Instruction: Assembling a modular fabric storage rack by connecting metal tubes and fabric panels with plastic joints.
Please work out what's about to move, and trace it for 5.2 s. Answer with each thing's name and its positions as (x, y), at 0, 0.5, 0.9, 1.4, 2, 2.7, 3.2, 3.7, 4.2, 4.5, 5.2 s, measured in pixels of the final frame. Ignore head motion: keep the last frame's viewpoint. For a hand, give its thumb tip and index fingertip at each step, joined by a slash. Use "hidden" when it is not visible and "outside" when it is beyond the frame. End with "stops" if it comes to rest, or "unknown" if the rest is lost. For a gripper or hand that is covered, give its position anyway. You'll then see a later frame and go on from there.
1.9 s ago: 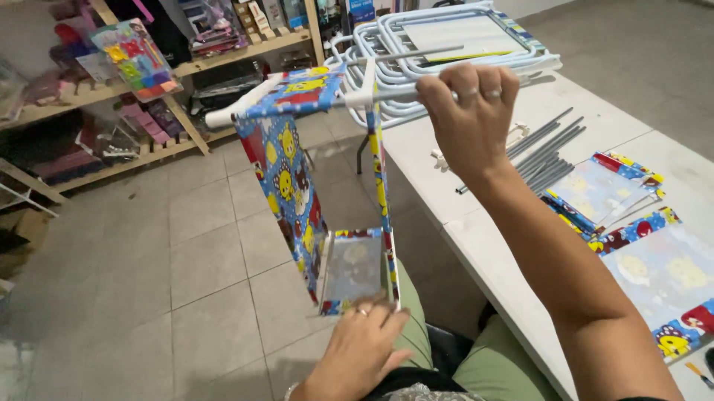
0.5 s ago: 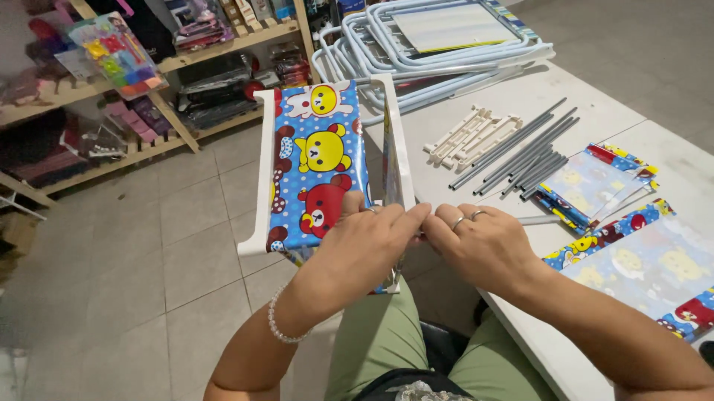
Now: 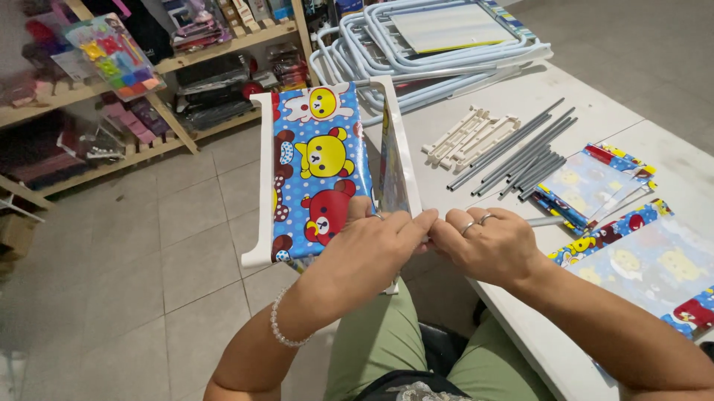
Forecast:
cartoon-print fabric rack frame: (324, 176) (328, 174) (327, 173) (313, 178) (310, 198) (321, 186) (305, 200) (334, 263) (350, 298) (349, 299) (349, 278)
short gray metal tube: (496, 224) (500, 223) (501, 221) (540, 185) (528, 173) hidden hidden hidden hidden hidden hidden
short gray metal tube: (441, 74) (445, 73) (444, 72) (426, 70) (440, 69) (475, 64) (446, 71) (432, 195) (445, 235) (453, 253) (458, 260)
long cartoon-print fabric panel with tube and joint: (392, 176) (395, 172) (394, 171) (397, 184) (400, 198) (403, 208) (406, 215) (392, 253) (408, 291) (411, 300) (394, 234)
left hand: (425, 247)/(432, 215) (429, 243)/(432, 215) (429, 243)/(433, 216) (409, 242)/(415, 219) (396, 275)/(404, 260) (395, 272)/(421, 268) (412, 340)/(419, 278) (402, 364)/(414, 311) (395, 263)/(384, 256) (403, 277)/(395, 274) (414, 282)/(402, 284)
right hand: (431, 232)/(438, 227) (434, 229)/(454, 235) (435, 222)/(459, 235) (455, 194)/(497, 196) (502, 189)/(497, 181) (535, 74)/(537, 64) (386, 62)/(396, 64) (396, 209)/(391, 201) (399, 260)/(404, 252) (412, 270)/(412, 265) (409, 282)/(435, 269)

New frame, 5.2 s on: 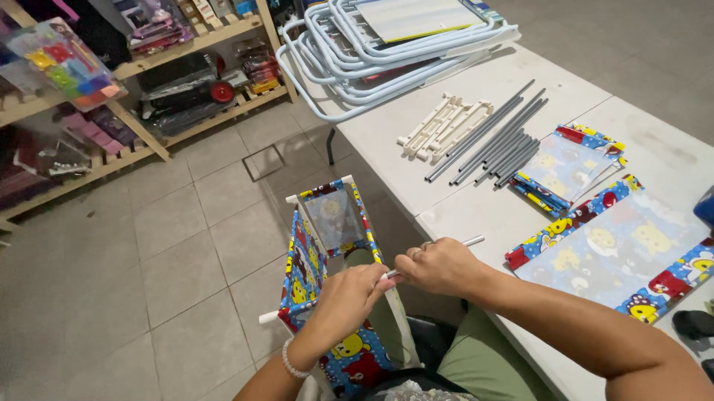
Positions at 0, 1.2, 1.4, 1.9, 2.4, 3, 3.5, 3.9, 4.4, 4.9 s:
cartoon-print fabric rack frame: (329, 284) (314, 276) (310, 275) (270, 286) (235, 326) (316, 226) (367, 203) (389, 212) (374, 285) (366, 300)
short gray metal tube: (435, 256) (504, 165) hidden hidden hidden hidden hidden hidden hidden hidden
long cartoon-print fabric panel with tube and joint: (370, 236) (362, 261) (359, 266) (293, 284) (250, 348) (326, 273) (372, 267) (387, 279) (384, 339) (381, 352)
left hand: (393, 282)/(382, 285) (357, 295)/(337, 295) (339, 289)/(328, 292) (219, 297)/(222, 304) outside (121, 319)/(128, 306) (178, 285)/(210, 250) (241, 246)/(228, 237) (414, 196)/(426, 170) (438, 217)/(453, 208)
right hand: (390, 281)/(414, 267) (493, 178)/(487, 164) (499, 183)/(489, 158) (433, 207)/(432, 182) (380, 212)/(372, 212) (484, 204)/(474, 215) (559, 264)/(534, 260) (515, 276)/(527, 258) (488, 296)/(487, 283) (481, 309)/(469, 297)

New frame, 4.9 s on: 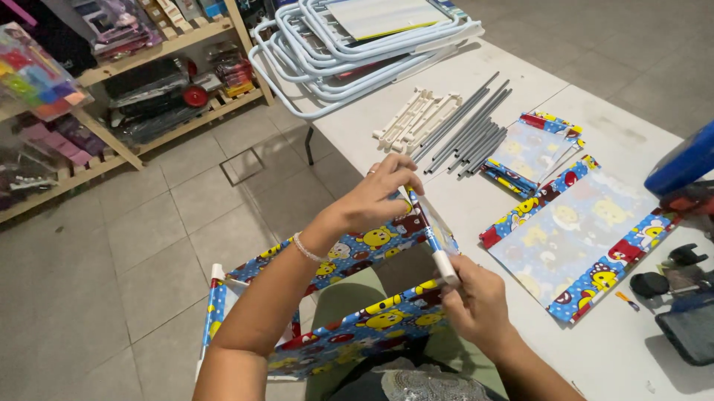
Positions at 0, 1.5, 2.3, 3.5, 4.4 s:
cartoon-print fabric rack frame: (340, 284) (341, 276) (300, 253) (289, 254) (332, 149)
long cartoon-print fabric panel with tube and joint: (357, 332) (358, 337) (325, 293) (321, 290) (380, 229)
left hand: (404, 201)/(418, 192) (375, 166)/(375, 165) (415, 202)/(408, 192) (392, 190)/(356, 207) (246, 232)/(233, 238)
right hand: (447, 283)/(437, 274) (472, 286)/(458, 264) (390, 240)/(391, 259) (432, 240)/(396, 223) (515, 119)/(503, 143)

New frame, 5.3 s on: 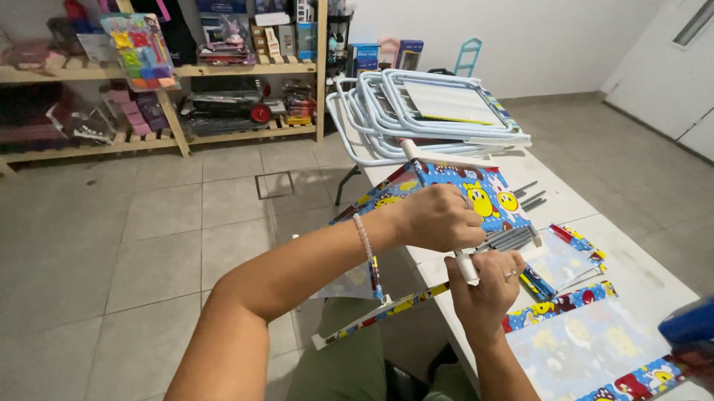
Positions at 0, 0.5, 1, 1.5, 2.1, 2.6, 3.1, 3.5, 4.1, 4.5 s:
cartoon-print fabric rack frame: (418, 217) (416, 215) (412, 216) (348, 262) (354, 279) (347, 214) (410, 112) (432, 76) (448, 102) (468, 130)
long cartoon-print fabric panel with tube and joint: (385, 312) (371, 326) (390, 304) (377, 321) (383, 328) (456, 308) (536, 280) (565, 292) (550, 276) (580, 282)
white plastic joint bar with long metal tube: (469, 270) (483, 280) (431, 278) (393, 334) (410, 341) (471, 369) (518, 373) (517, 357) (514, 324) (523, 315)
left hand: (472, 224)/(458, 235) (434, 236)/(410, 260) (355, 203)/(400, 183) (475, 257)/(467, 243) (471, 256)/(460, 253) (432, 157)/(402, 146) unknown
right hand: (452, 256)/(471, 273) (540, 300)/(567, 264) (519, 239)/(511, 249) (482, 253)/(467, 264) (475, 280)/(456, 289) (569, 314)/(550, 326) (635, 393)/outside (610, 393)/(613, 391) (584, 371)/(575, 365) (588, 376)/(576, 367)

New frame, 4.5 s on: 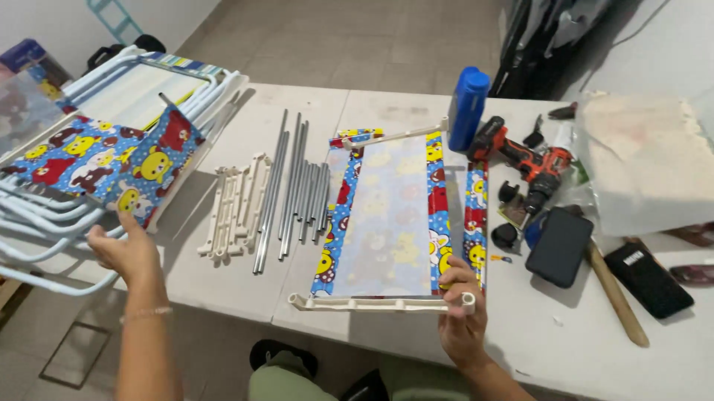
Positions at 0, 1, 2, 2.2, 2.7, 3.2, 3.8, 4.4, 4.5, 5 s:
long cartoon-print fabric panel with tube and joint: (385, 221) (341, 259) (369, 280) (336, 266) (336, 263) (349, 258) (294, 280) (356, 306) (372, 323) (405, 366)
white plastic joint bar with long metal tube: (379, 304) (405, 390) outside outside outside outside (414, 380) (503, 332) (511, 325) (540, 343)
left hand: (124, 211)/(108, 227) (328, 384)/(321, 371) outside/(325, 390) (325, 400)/(309, 392) (330, 399)/(314, 392) outside/(319, 389) outside/(334, 400) outside outside outside
right hand: (459, 307)/(446, 297) (551, 278)/(564, 264) (467, 340)/(452, 331) (471, 351)/(439, 350) (576, 284)/(565, 290) (437, 363)/(439, 365) (472, 357)/(447, 336) (502, 326)/(489, 331) (509, 320)/(501, 325) (545, 283)/(540, 289)

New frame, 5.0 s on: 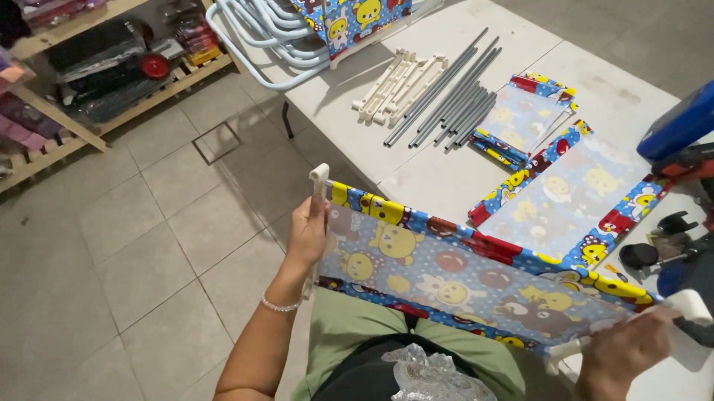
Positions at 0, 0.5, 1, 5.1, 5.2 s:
long cartoon-print fabric panel with tube and joint: (469, 273) (453, 281) (444, 284) (470, 142) (474, 133)
white plastic joint bar with long metal tube: (619, 332) (599, 318) (582, 319) hidden outside
left hand: (317, 196)/(326, 217) (307, 210)/(320, 231) (302, 217)/(314, 234) (252, 180)/(277, 198) (253, 184)/(278, 201)
right hand: (651, 312)/(639, 314) (639, 273)/(604, 301) (616, 269)/(585, 292) unknown

